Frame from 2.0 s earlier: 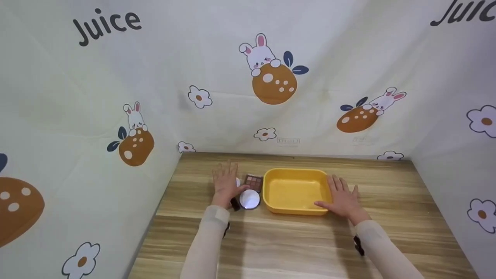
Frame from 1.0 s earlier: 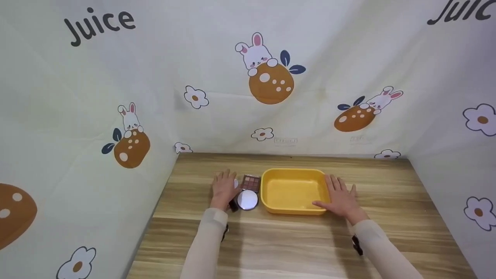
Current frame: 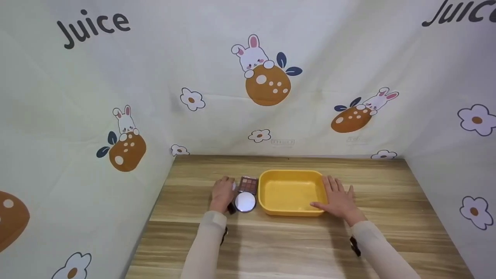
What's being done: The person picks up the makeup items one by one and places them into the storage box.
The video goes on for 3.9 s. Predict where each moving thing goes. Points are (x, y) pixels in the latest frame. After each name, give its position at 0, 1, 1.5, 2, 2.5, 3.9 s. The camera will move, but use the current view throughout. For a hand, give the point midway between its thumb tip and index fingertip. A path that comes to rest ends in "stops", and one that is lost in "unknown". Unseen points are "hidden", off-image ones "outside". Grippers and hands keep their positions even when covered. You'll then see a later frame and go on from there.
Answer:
small white-lidded cosmetic jar: (233, 186) (234, 183) (239, 178) (246, 174) (253, 173) (271, 174)
left hand: (231, 187) (231, 183) (236, 179) (244, 175) (250, 173) (270, 173)

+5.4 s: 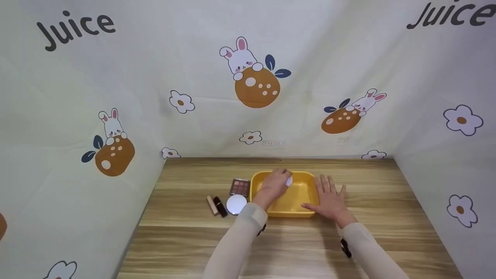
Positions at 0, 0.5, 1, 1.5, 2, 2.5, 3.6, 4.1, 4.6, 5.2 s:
small white-lidded cosmetic jar: (288, 181) (295, 184) (299, 185) (301, 188) stops
left hand: (286, 182) (293, 183) (297, 186) (299, 190) (299, 192) (297, 193) (302, 196) (299, 190) (295, 185) (271, 181)

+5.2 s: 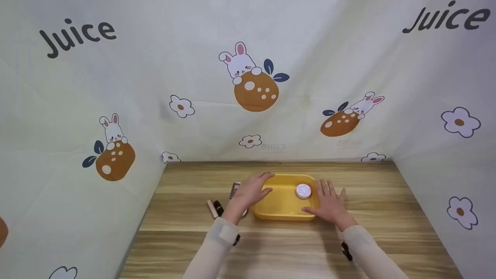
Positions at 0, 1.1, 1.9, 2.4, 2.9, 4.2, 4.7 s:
left hand: (271, 184) (241, 206) (240, 211) stops

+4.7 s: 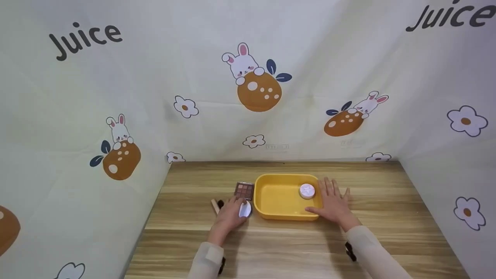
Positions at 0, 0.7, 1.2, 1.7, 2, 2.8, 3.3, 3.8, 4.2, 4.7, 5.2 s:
round mirrored compact: (243, 208) (241, 204) (240, 201) (239, 197) (240, 193) (245, 188) (253, 185) (263, 184) (272, 184) (279, 183) (285, 184)
left hand: (243, 214) (241, 208) (240, 205) (240, 201) (240, 197) (246, 189) (253, 187) (264, 187) (272, 186) (279, 185) (284, 187)

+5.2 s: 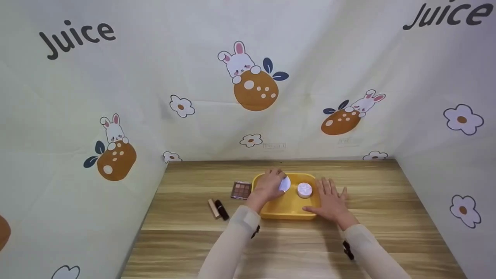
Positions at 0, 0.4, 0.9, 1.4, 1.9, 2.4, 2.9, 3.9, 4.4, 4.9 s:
round mirrored compact: (282, 184) (285, 189) (288, 195) stops
left hand: (281, 187) (285, 192) (288, 197) (288, 199) (288, 195) (288, 193) (290, 195) (298, 186) (295, 181) (282, 179)

